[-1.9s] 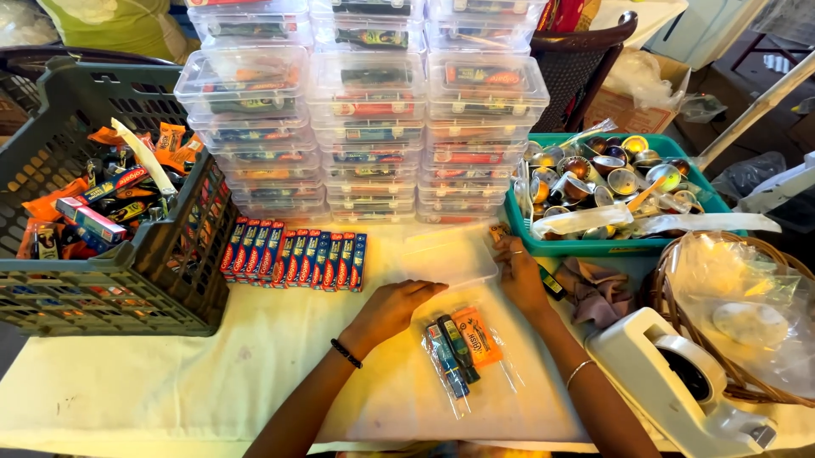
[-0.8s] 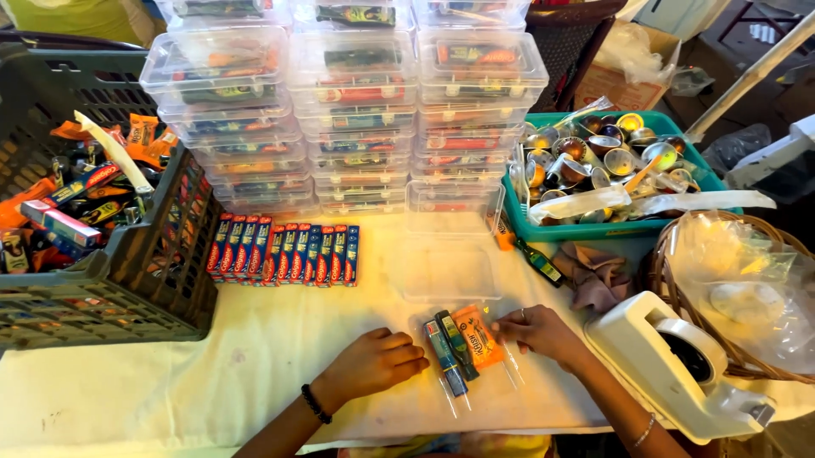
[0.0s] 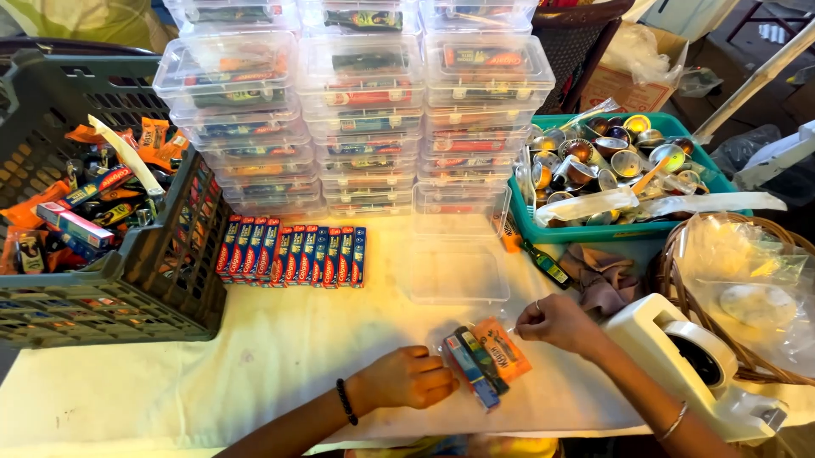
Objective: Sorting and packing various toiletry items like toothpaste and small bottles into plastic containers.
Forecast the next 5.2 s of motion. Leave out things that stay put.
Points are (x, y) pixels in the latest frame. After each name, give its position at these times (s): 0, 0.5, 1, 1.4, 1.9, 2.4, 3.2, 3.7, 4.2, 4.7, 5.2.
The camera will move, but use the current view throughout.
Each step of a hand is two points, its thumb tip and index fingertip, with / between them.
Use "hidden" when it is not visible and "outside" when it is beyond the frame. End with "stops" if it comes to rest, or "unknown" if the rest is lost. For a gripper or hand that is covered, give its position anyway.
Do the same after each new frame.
clear pouch of toiletries: (484, 359) (477, 277) (458, 267) stops
left hand: (438, 388)/(451, 381) (460, 330)/(465, 321) (455, 309)/(457, 300) (461, 295)/(457, 289) (449, 289)/(453, 269) (444, 297)/(403, 222) (431, 317)/(443, 253) (433, 318)/(437, 244) (433, 311)/(436, 245) (431, 310)/(440, 252) (432, 309)/(439, 252)
right hand: (521, 330)/(523, 329) (482, 238)/(479, 234) (455, 233)/(456, 232) (458, 228)/(456, 227) (485, 268)/(480, 269) (504, 244)/(510, 215) (492, 255)/(489, 242) (494, 251)/(480, 249) (494, 251)/(479, 248) (491, 281)/(476, 247) (493, 314)/(470, 258)

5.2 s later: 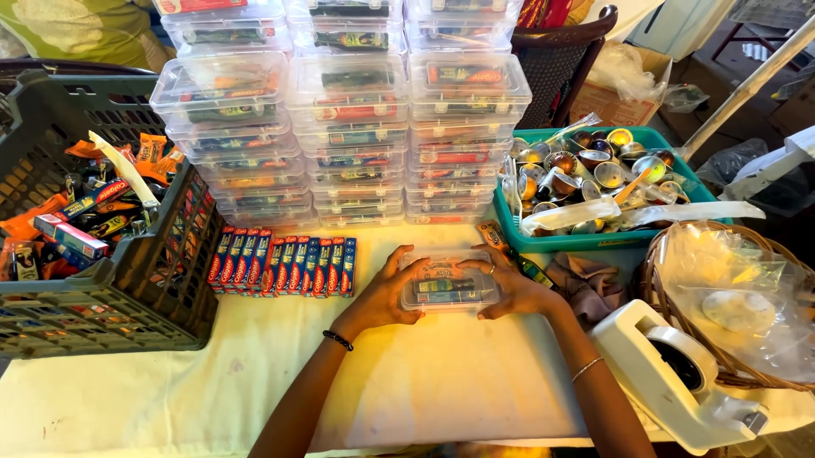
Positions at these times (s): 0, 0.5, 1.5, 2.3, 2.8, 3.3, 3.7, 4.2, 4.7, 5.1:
clear plastic lidded box: (450, 281) (449, 282) (298, 11) (221, 52) (223, 59) stops
clear pouch of toiletries: (447, 282) (447, 284) (299, 20) (226, 57) stops
left hand: (420, 319)/(427, 262) (419, 320)/(425, 259) (432, 302)/(429, 274) (433, 303)/(430, 275) (432, 304)/(430, 276) (429, 304)/(429, 277) (338, 267)/(355, 253) (150, 243)/(137, 242) (141, 252)/(123, 241) (143, 250)/(128, 240)
right hand: (481, 323)/(458, 267) (484, 319)/(460, 268) (352, 87)/(353, 1) (277, 74)/(256, 46) (317, 75)/(301, 37) (511, 54)/(498, 54) (537, 241)/(519, 253) (491, 259)/(487, 264) (485, 257)/(482, 261) (483, 260)/(482, 264)

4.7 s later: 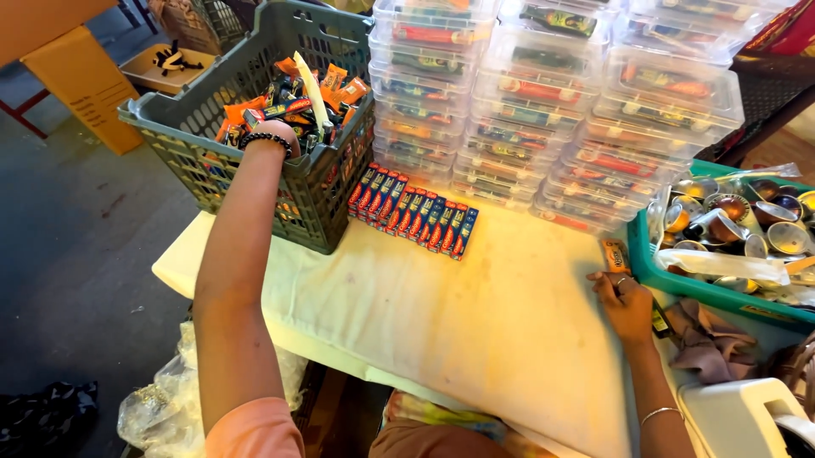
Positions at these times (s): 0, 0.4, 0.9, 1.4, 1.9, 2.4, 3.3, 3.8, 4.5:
orange soap packet: hidden hidden hidden hidden outside (518, 126) (614, 289) stops
left hand: (292, 159)/(282, 145) (294, 158)/(285, 146) (295, 159)/(286, 149) (290, 154)/(287, 149) (277, 66)/(269, 41) (498, 151)/(503, 128) (455, 291)/(455, 286) (459, 289)/(451, 290) (461, 298)/(457, 297)
right hand: (599, 274)/(592, 278) (596, 276)/(592, 280) (593, 277)/(590, 279) (597, 282)/(592, 282) (593, 285)/(587, 283) (588, 296)/(584, 286) (383, 178)/(383, 174) (328, 190)/(286, 177) (296, 158)/(255, 118)

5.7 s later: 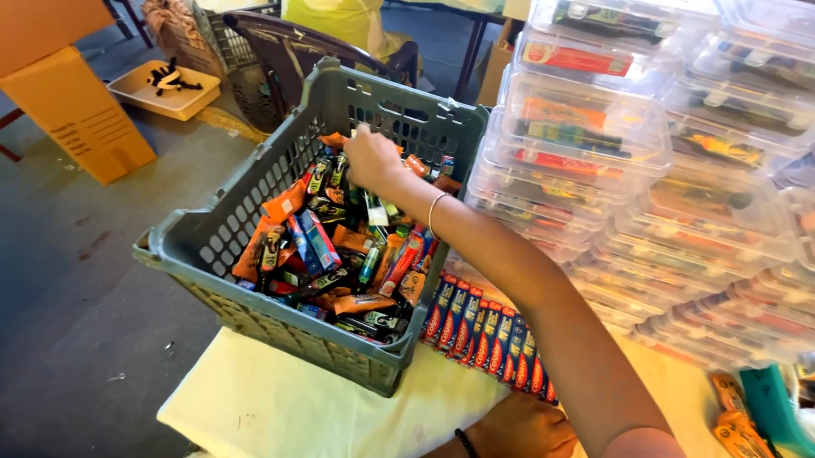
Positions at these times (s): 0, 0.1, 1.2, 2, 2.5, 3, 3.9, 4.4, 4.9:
bunch of small green bottles: (379, 207) (383, 217) (342, 158) outside (696, 391) (707, 411) stops
cream comb in plastic sleeve: (371, 172) (367, 149) hidden (574, 417) (512, 378) (529, 413) outside outside outside
left hand: (566, 441)/(555, 437) (568, 441)/(560, 433) (573, 443)/(562, 439) outside/(615, 432) (530, 380)/(542, 392) (572, 433)/(578, 399) (562, 453)/(585, 446) (555, 445)/(579, 451) outside
right hand: (355, 180)/(360, 168) (363, 210)/(345, 184) (358, 201)/(375, 166) outside (703, 390)/(734, 357) (576, 448)/(567, 432) (778, 385)/(790, 394) (770, 387)/(769, 382) outside

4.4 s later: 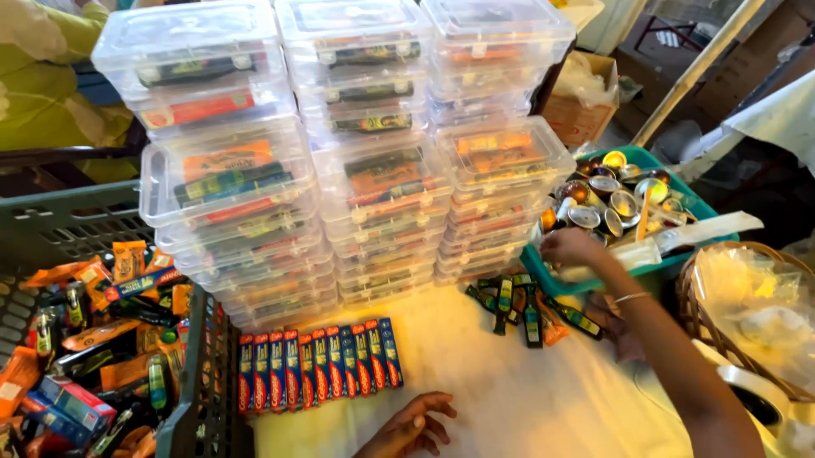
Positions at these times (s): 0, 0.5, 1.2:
cream comb in plastic sleeve: (604, 262) (586, 272) hidden
left hand: (418, 419)/(448, 402) (429, 423)/(454, 405) (453, 432)/(461, 428)
right hand: (550, 253)/(550, 249) (585, 158)/(574, 160) (102, 290)/(90, 291)

